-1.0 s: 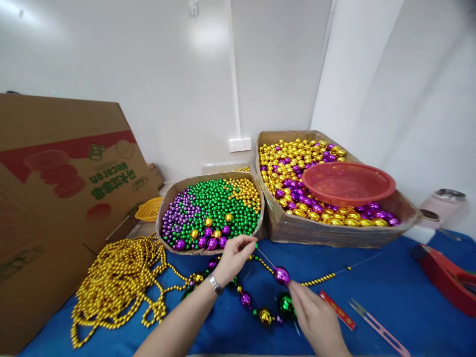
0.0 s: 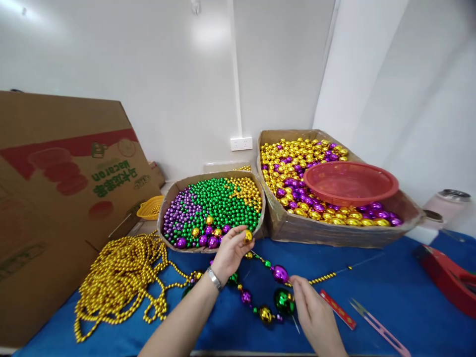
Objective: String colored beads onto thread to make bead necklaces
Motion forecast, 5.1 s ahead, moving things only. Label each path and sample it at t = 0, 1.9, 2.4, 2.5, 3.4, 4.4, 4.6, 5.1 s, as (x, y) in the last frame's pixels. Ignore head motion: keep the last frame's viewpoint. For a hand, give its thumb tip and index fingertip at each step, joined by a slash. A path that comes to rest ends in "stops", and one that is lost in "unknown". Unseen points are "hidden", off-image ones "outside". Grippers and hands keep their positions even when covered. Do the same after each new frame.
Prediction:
long beading needle: (266, 263) hidden (266, 269) (268, 269) (265, 266) (281, 236) hidden hidden
large purple bead: (280, 274) hidden (281, 283) (282, 283) (278, 277) (269, 272) stops
large gold bead: (248, 236) hidden (260, 263) (261, 262) (259, 261) hidden hidden hidden
small purple bead: hidden hidden (234, 237) (239, 243) (250, 254) hidden hidden hidden
left hand: (247, 231)/(247, 227) (188, 218)/(186, 214) (231, 235)/(234, 232) (238, 240)/(240, 238) (251, 252)/(250, 249) (266, 234)/(267, 228) (272, 260)/(278, 246) (261, 287)/(267, 289)

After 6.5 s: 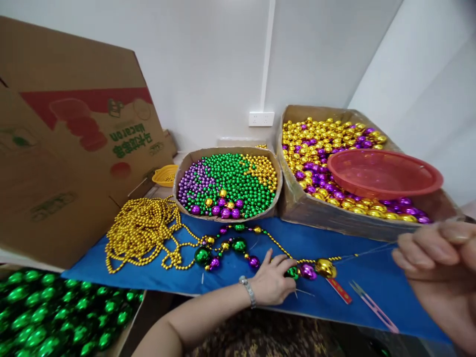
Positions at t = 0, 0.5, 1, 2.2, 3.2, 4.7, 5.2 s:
multicolored bead necklace: (254, 263) (248, 254) (248, 252) (259, 251) stops
long beading needle: hidden hidden (454, 269) (279, 269) (282, 269) (275, 277) (291, 294)
large purple bead: (308, 271) (306, 266) (278, 260) (279, 269) stops
small green bead: hidden (318, 262) (288, 262) hidden hidden hidden (294, 271)
large gold bead: (325, 269) (330, 259) (297, 264) hidden hidden hidden (304, 277)
left hand: (295, 291)/(293, 289) (270, 277)/(268, 277) (240, 262)/(239, 265) (274, 280)/(274, 284) (276, 282)/(276, 287) (271, 286)/(279, 287) (282, 290)/(285, 295)
right hand: (470, 226)/(443, 244) outside outside (294, 275)/(289, 269) (293, 277)/(288, 270) (287, 274)/(281, 268) (308, 301)/(298, 298)

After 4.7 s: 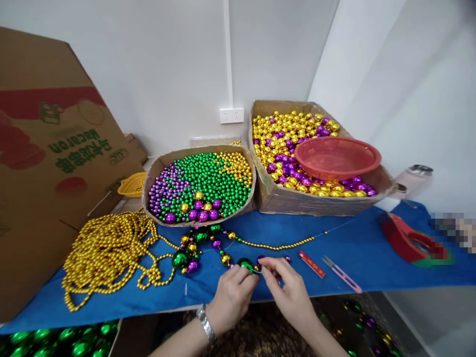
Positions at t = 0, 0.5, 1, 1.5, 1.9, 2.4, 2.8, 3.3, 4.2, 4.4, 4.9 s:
long beading needle: (255, 273) (272, 285) (265, 296) (286, 267) (277, 263) (281, 259) (282, 250) (281, 239) (372, 204) (360, 214) (333, 219)
large gold bead: hidden (284, 265) (284, 265) (284, 265) (284, 265) (284, 265) (284, 265) (284, 265) (275, 273) (265, 265) (264, 260)
small purple bead: (287, 260) (287, 260) (277, 244) (267, 229) (255, 235) (269, 243) (280, 251) (293, 260) (370, 230) (361, 234) (336, 239)
left hand: (253, 282)/(260, 281) (263, 284)/(267, 287) (298, 260)/(298, 260) (267, 227)/(270, 227) (253, 232)/(252, 232) (268, 242)/(264, 231) (290, 252)/(290, 247) (245, 211)/(247, 209) (273, 278)/(275, 265) (264, 272)/(267, 259) (264, 261)/(268, 252)
right hand: (265, 268)/(260, 263) (287, 288)/(279, 287) (299, 305)/(285, 303) (310, 292)/(302, 284) (299, 288)/(292, 282) (296, 278)/(289, 271) (299, 276)/(292, 268) (300, 273)/(295, 264) (363, 241)/(360, 233) (358, 245)/(354, 237) (338, 249)/(330, 243)

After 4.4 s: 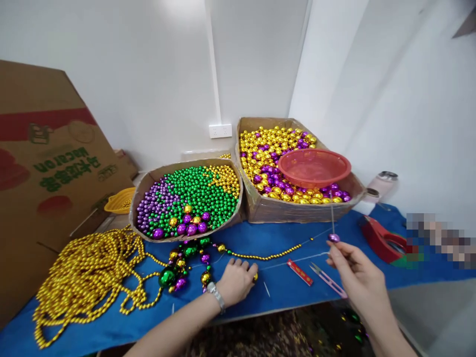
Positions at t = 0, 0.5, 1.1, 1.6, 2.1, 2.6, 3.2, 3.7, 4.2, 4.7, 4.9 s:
multicolored bead necklace: (207, 279) (209, 277) (207, 263) (207, 277) stops
long beading needle: (332, 219) (311, 226) (297, 228) (286, 229) (287, 235) (287, 231) (290, 228) (283, 232) (274, 238) stops
large purple bead: hidden hidden (238, 290) (238, 284) (236, 282) stops
small purple bead: (334, 238) (314, 244) (303, 250) (293, 251) (295, 257) (293, 255) (294, 254) (286, 254) (279, 258) stops
left hand: (253, 284)/(256, 270) (252, 272)/(255, 262) (237, 275)/(241, 269) (240, 285)/(245, 279) (235, 291)/(245, 285) (246, 314)/(256, 308) (255, 335)/(262, 335) (257, 332)/(264, 332) (237, 269)/(245, 265) (229, 207)/(229, 206) (231, 208)/(231, 209)
right hand: (332, 248)/(330, 241) (315, 254)/(310, 249) (303, 260)/(300, 256) (294, 261)/(291, 256) (296, 268)/(291, 262) (293, 267)/(290, 260) (292, 266)/(290, 259) (285, 264)/(283, 258) (279, 268)/(277, 263) stops

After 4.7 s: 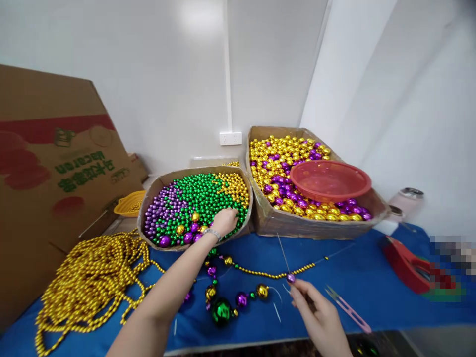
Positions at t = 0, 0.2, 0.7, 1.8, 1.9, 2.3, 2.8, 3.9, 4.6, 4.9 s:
long beading needle: (284, 256) (285, 256) (289, 254) (288, 252) (281, 255) (272, 259) (270, 257) hidden (313, 254) (316, 246)
small purple bead: (291, 279) (293, 279) (296, 277) (296, 274) (290, 276) (286, 283) (296, 295) hidden (272, 343) (272, 343)
left hand: (238, 217)/(238, 216) (240, 219)/(240, 219) (233, 220)/(239, 221) (237, 222)/(242, 222) (243, 224)/(248, 222) (284, 262)/(283, 267) (277, 255)/(277, 260) (286, 310)/(279, 301) outside unknown

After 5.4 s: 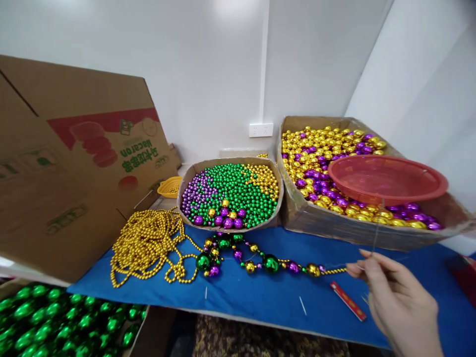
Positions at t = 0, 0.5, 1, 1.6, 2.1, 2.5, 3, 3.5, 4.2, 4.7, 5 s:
long beading needle: (322, 247) (294, 250) (277, 274) (283, 274) (283, 272) (288, 270) (293, 256) (298, 244) (300, 248) (325, 279) (328, 266)
large purple bead: (282, 280) (294, 277) (294, 275) (294, 275) (294, 275) (294, 275) (294, 275) (294, 275) (294, 275) hidden hidden
large gold bead: (300, 289) (308, 298) hidden hidden hidden hidden (314, 294) stops
small purple bead: (303, 312) (299, 309) hidden hidden hidden hidden hidden hidden (323, 302) stops
extra-large green bead: hidden (199, 247) (247, 241) (261, 249) (266, 252) (275, 254) (292, 255) (308, 257) (309, 258) (334, 288) (329, 286)
small gold bead: hidden hidden hidden hidden hidden hidden hidden (274, 192) (287, 226) hidden hidden

